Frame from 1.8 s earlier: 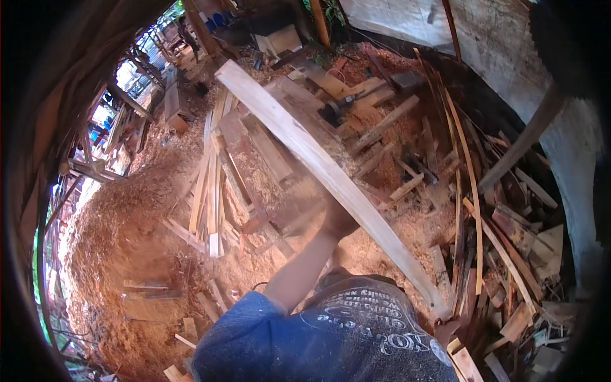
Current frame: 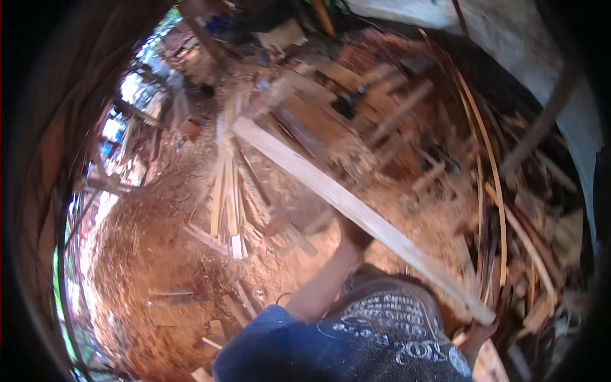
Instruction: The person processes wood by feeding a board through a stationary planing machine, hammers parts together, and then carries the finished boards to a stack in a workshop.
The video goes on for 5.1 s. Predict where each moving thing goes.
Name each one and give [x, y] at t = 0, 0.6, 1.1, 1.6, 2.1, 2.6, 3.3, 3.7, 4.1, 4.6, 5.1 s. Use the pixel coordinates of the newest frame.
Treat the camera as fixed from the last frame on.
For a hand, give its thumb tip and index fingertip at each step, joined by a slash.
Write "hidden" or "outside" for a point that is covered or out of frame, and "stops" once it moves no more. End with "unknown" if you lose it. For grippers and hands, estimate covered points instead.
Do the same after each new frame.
long pale wooden board: [357, 212] [356, 159] [440, 172] [404, 245] [394, 223] [416, 210] [383, 210] [365, 236] [361, 226] [349, 219] [341, 212]
left hand: [356, 211]/[368, 208] [365, 210]/[398, 201] [395, 220]/[409, 216] [387, 243]/[394, 234] [401, 243]/[407, 233] [406, 247]/[413, 236] [387, 214]/[385, 213] [360, 219]/[358, 223] [352, 205]/[341, 208] [328, 193]/[320, 193] [323, 185]/[320, 188]
right hand: [497, 314]/[494, 308] [469, 269]/[466, 268] [430, 256]/[449, 205] [411, 267]/[424, 244] [405, 264]/[432, 229] [421, 262]/[437, 230] [480, 280]/[487, 277] [463, 312]/[456, 311] [450, 308]/[441, 307] [434, 305]/[424, 304] [429, 296]/[419, 295]

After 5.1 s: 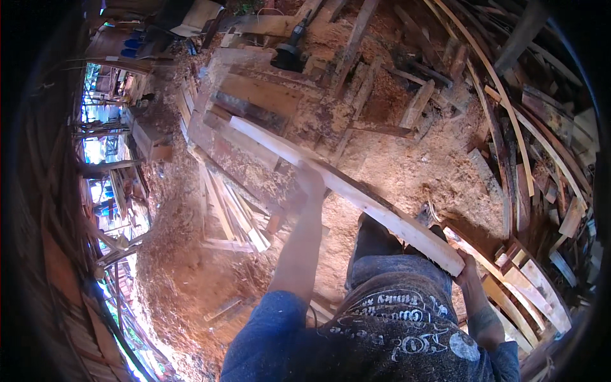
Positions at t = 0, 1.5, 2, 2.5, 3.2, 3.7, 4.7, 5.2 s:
long pale wooden board: [336, 183] [292, 151] [281, 145] [271, 142] [256, 134] [244, 129] [238, 118] [229, 114]
left hand: [304, 159]/[302, 160] [261, 130]/[257, 136] [248, 125]/[250, 130] [237, 120]/[236, 125] [231, 116]/[228, 120] [220, 118]/[221, 119] [243, 121]/[239, 123] [233, 118]/[230, 120]
right hand: [460, 249]/[449, 249] [410, 209]/[398, 210] [390, 196]/[379, 196] [369, 183]/[358, 185] [316, 177]/[307, 156] [293, 161]/[282, 141] [264, 137]/[258, 122] [253, 132]/[247, 118]

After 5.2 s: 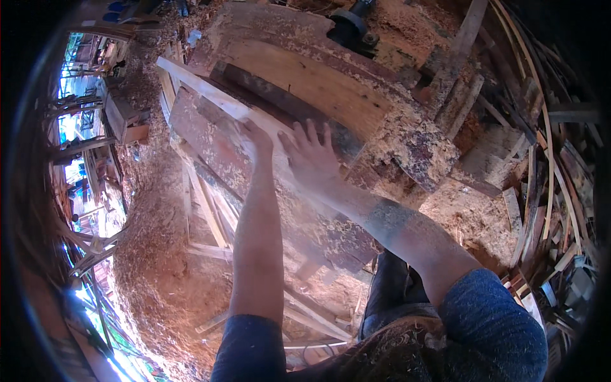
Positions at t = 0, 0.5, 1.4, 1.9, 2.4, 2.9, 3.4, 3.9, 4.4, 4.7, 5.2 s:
long pale wooden board: [243, 115] [243, 98] [199, 97] [190, 84] [177, 83] [144, 198] [406, 351] outside [485, 374] [476, 307] [456, 320]
left hand: [245, 119]/[238, 119] [239, 105]/[235, 103] [267, 190]/[254, 187] [270, 191]/[254, 186] [271, 190]/[257, 185] [267, 205]/[263, 200] [310, 267]/[329, 229] outside [512, 375]/[510, 370] [497, 352]/[502, 343] [430, 302]/[418, 291]
right hand: [293, 158]/[284, 131] [283, 138]/[273, 114] [246, 117]/[235, 95] [208, 88]/[201, 75] [188, 78]/[188, 68] [166, 209]/[167, 179] unknown

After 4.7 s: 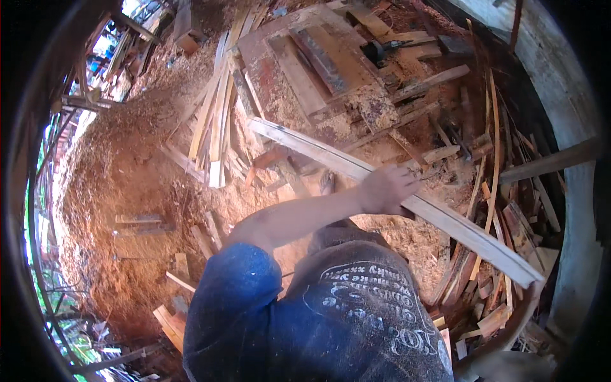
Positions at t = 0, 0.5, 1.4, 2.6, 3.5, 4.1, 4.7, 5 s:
long pale wooden board: [391, 189] [372, 185] [369, 198] [415, 187] [361, 167] [352, 136] [319, 95] [321, 81]
left hand: [415, 220]/[416, 190] [353, 171]/[347, 152] [332, 158]/[348, 162] [417, 173]/[405, 184] [364, 145]/[335, 139] [348, 109]/[319, 106] [319, 78]/[294, 75] [310, 60]/[286, 61]
right hand: [535, 291]/[537, 281] [448, 303]/[464, 290] [438, 312]/[459, 295] [431, 329]/[424, 322] [423, 287]/[414, 285] [423, 252]/[412, 245] [398, 190]/[387, 191] [365, 151]/[384, 143]

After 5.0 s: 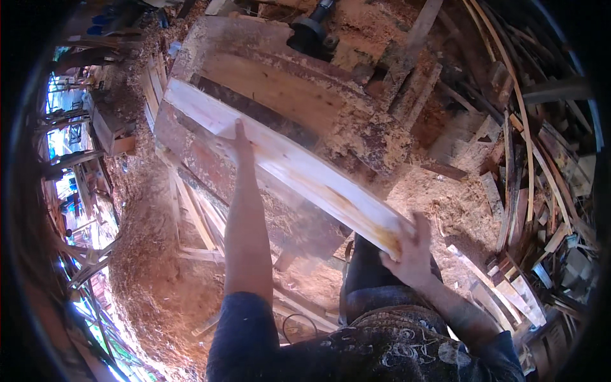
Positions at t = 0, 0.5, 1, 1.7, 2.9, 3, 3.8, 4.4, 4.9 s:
long pale wooden board: [277, 158] [246, 131] [223, 116] [167, 88] [178, 195] [198, 226] [423, 288] [518, 230] [498, 237]
left hand: [240, 120]/[215, 137] [213, 97]/[200, 112] [241, 147]/[224, 150] [250, 187]/[231, 190] [218, 201]/[226, 187] [212, 207]/[226, 189] [418, 269]/[409, 251] [507, 214]/[494, 196] [489, 225]/[479, 211]
right hand: [394, 243]/[412, 215] [321, 210]/[313, 172] [263, 159]/[254, 129] [190, 111]/[185, 85] [193, 231]/[220, 210] [266, 279]/[286, 250] [497, 308]/[506, 289] [502, 310]/[507, 302] [496, 311]/[500, 302]

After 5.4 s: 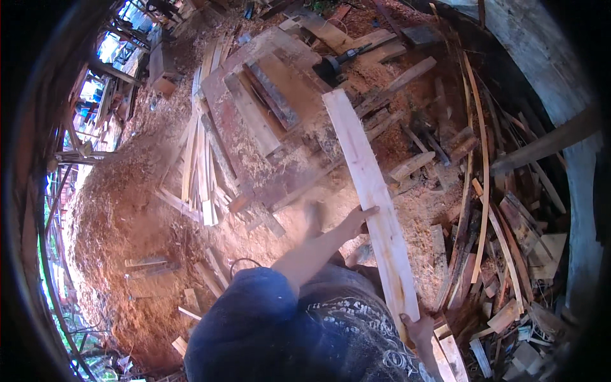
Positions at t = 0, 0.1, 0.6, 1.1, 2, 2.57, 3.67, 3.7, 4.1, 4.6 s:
long pale wooden board: [376, 208] [373, 209] [349, 225] [325, 239] [269, 174] [378, 182] stops
claw hammer: [434, 146] [434, 146] [434, 146] [434, 146] [434, 146] [434, 146] [473, 255] [473, 253] [461, 238] [400, 212]
left hand: [377, 208]/[377, 206] [377, 212]/[377, 210] [361, 245]/[362, 236] [313, 227]/[322, 225] [285, 210]/[277, 204] [397, 139]/[392, 137] [416, 141]/[412, 139] [417, 138]/[412, 136] [421, 145]/[415, 144] [307, 184]/[309, 183]
right hand: [403, 319]/[414, 315] [401, 319]/[411, 316] [417, 321]/[430, 312] [392, 299]/[408, 290] [396, 187]/[401, 190] [437, 147]/[441, 133] [464, 256]/[462, 262] [465, 255]/[462, 261] [450, 236]/[451, 239] [388, 223]/[390, 225]

